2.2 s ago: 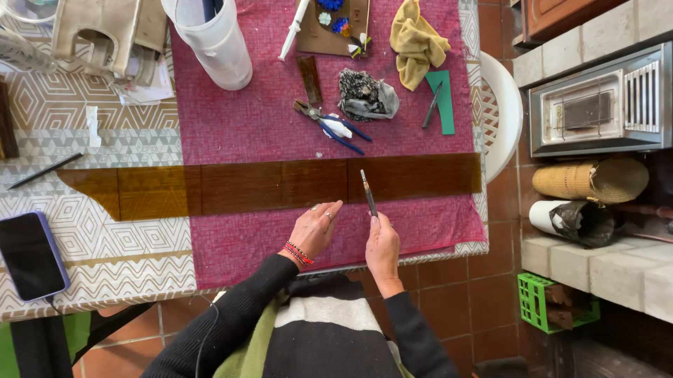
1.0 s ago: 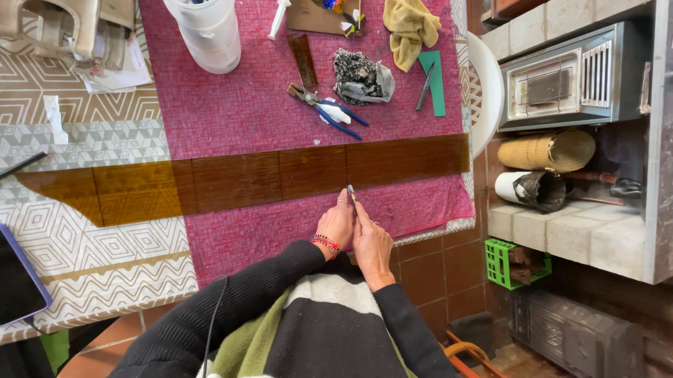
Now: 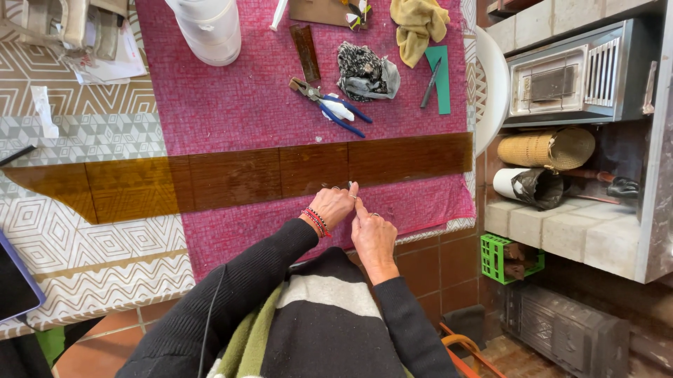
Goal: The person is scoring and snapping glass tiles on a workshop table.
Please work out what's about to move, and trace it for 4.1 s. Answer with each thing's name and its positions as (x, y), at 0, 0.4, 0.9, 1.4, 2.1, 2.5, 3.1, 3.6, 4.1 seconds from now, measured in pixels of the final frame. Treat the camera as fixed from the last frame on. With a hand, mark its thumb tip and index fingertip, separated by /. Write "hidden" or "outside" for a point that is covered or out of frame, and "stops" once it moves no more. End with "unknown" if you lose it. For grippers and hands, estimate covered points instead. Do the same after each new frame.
pen-style glass cutter: (354, 202) (354, 202) (353, 198) (353, 196) (352, 190) (352, 186) (351, 178) (354, 174) (359, 176)
left hand: (348, 196)/(350, 184) (348, 197)/(349, 187) (347, 196)/(349, 181) (346, 192)/(348, 178) (345, 187)/(348, 170) (346, 184)/(349, 167) (344, 177)/(348, 161) (347, 170)/(345, 171) (349, 178)/(355, 152)
right hand: (358, 217)/(358, 198) (359, 213)/(357, 198) (359, 213)/(356, 197) (358, 207)/(356, 191) (357, 200)/(355, 183) (358, 197)/(355, 181) (356, 189)/(354, 174) (357, 183)/(355, 168) (360, 194)/(360, 173)

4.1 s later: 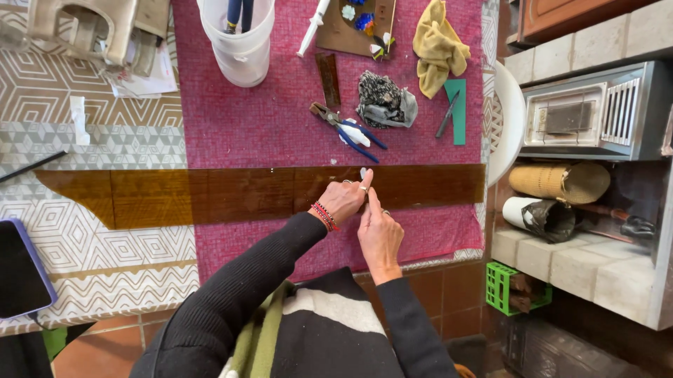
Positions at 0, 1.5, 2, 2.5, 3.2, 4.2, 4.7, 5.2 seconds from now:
pen-style glass cutter: (368, 192) (283, 236) (284, 236) (284, 233) (284, 231) (283, 225) (282, 222) (282, 219)
left hand: (358, 193)/(367, 168) (279, 240)/(282, 223) (281, 238)/(279, 229) (281, 233)/(282, 225) (278, 234)/(286, 215) (279, 228)/(285, 210) (279, 225)/(283, 213) (280, 221)/(284, 211)
right hand: (368, 210)/(370, 189) (283, 247)/(286, 235) (282, 246)/(288, 234) (284, 244)/(287, 231) (283, 242)/(285, 230) (282, 236)/(285, 223) (281, 234)/(284, 220) (280, 229)/(284, 218)

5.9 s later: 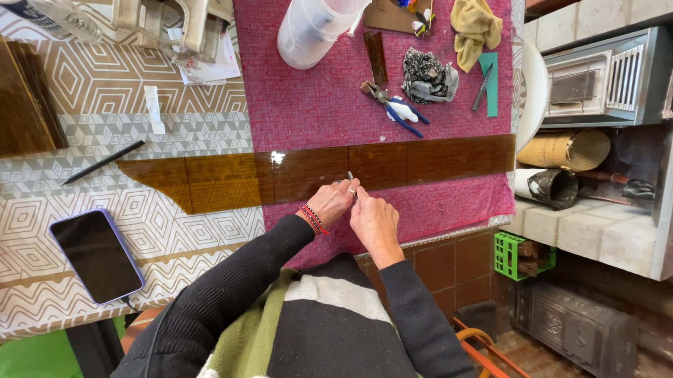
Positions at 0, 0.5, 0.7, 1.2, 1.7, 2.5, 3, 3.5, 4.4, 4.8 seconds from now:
long amber glass strip: (340, 170) (340, 170) (340, 170) (340, 170) (340, 170) (340, 170) (340, 170) (350, 168) (386, 164) (386, 164)
pen-style glass cutter: (355, 191) (353, 185) (353, 182) (352, 175) (351, 167) (380, 177) (393, 196) (399, 204) (372, 207) (344, 211)
left hand: (349, 195)/(352, 186) (348, 189)/(350, 178) (348, 184)/(350, 175) (348, 177)/(349, 167) (347, 170)/(349, 159) (326, 189)/(328, 150) (315, 200)/(325, 149) (324, 201)/(335, 139) (340, 229)/(351, 199) (335, 222)/(342, 198)
right hand: (359, 201)/(360, 191) (357, 192)/(358, 185) (356, 189)/(358, 181) (355, 182)/(356, 173) (354, 174)/(356, 164) (383, 196)/(384, 192) (390, 211)/(380, 223) (398, 217)/(383, 224) (377, 220)/(384, 204) (346, 224)/(346, 211)

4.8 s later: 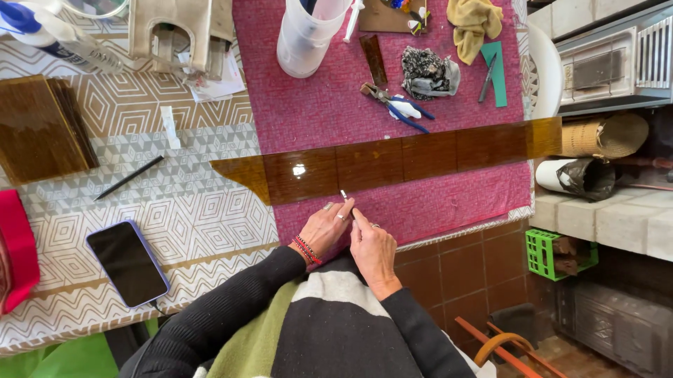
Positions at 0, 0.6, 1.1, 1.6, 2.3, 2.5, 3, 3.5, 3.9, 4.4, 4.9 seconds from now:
pen-style glass cutter: (352, 211) (348, 213) (347, 210) (346, 209) (344, 206) (344, 205) (344, 201) (341, 196) (340, 188) (340, 177) (338, 169)
left hand: (345, 222)/(350, 199) (339, 220)/(346, 199) (339, 218)/(345, 198) (338, 214)/(343, 195) (336, 213)/(341, 193) (338, 212)/(342, 193) (337, 206)/(342, 190) (337, 201)/(341, 186) (335, 195)/(340, 178) (335, 183)/(338, 167) (335, 173)/(337, 158)
right hand: (354, 224)/(354, 211) (352, 222)/(352, 211) (351, 221)/(351, 209) (349, 217)/(350, 206) (346, 214)/(348, 203) (347, 213)/(348, 203) (346, 207)/(347, 199) (343, 202)/(345, 194) (342, 194)/(344, 189) (340, 181)/(342, 177) (337, 172)/(340, 167)

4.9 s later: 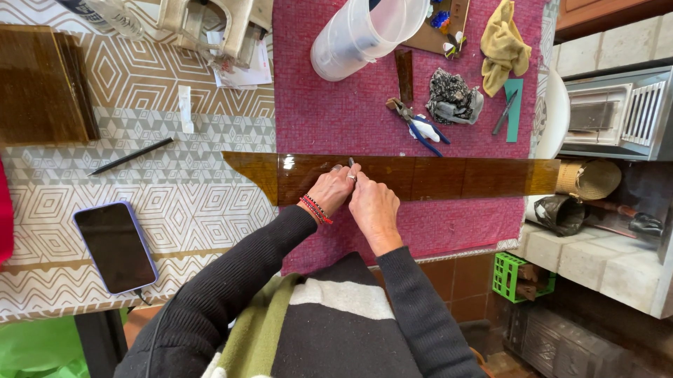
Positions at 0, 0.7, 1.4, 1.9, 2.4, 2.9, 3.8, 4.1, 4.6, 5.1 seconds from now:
long amber glass strip: (407, 180) (407, 180) (425, 177) (454, 176) (447, 179) stops
pen-style glass cutter: (355, 178) (413, 187) (407, 216) (407, 220) (376, 214) (343, 226) (342, 225) (340, 223) stops
left hand: (349, 180)/(355, 166) (341, 200)/(332, 144) (341, 204)/(360, 149) (380, 203)/(397, 158) (342, 243)/(351, 226) (338, 236)/(344, 214) (334, 230)/(342, 213) (332, 229)/(340, 211) stops
right hand: (356, 183)/(358, 177) (414, 203)/(414, 199) (404, 231)/(400, 234) (404, 235)/(400, 237) (378, 230)/(383, 214) (346, 238)/(347, 225) (344, 237)/(346, 225) (342, 235)/(344, 222) (343, 233)/(343, 220) (342, 228)/(343, 220)

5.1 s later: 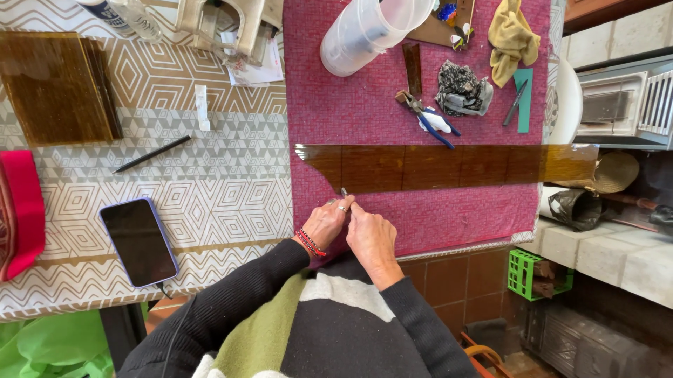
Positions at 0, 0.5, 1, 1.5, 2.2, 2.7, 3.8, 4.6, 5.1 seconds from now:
pen-style glass cutter: (349, 207) (348, 204) (348, 200) (348, 197) (346, 193) (345, 186) (343, 169) (375, 111) (385, 94)
left hand: (340, 214)/(349, 195) (340, 210)/(348, 192) (342, 207)/(348, 189) (343, 204)/(348, 186) (341, 201)/(347, 182) (340, 194)/(345, 175) (340, 175)/(344, 156) (343, 180)/(343, 150) (343, 200)/(346, 144)
right hand: (352, 215)/(353, 207) (351, 215)/(352, 202) (351, 210)/(353, 200) (350, 208)/(352, 194) (349, 200)/(350, 194) (346, 192)/(348, 186) (345, 170)/(347, 168) (383, 128)/(385, 118) (428, 111)/(436, 95)

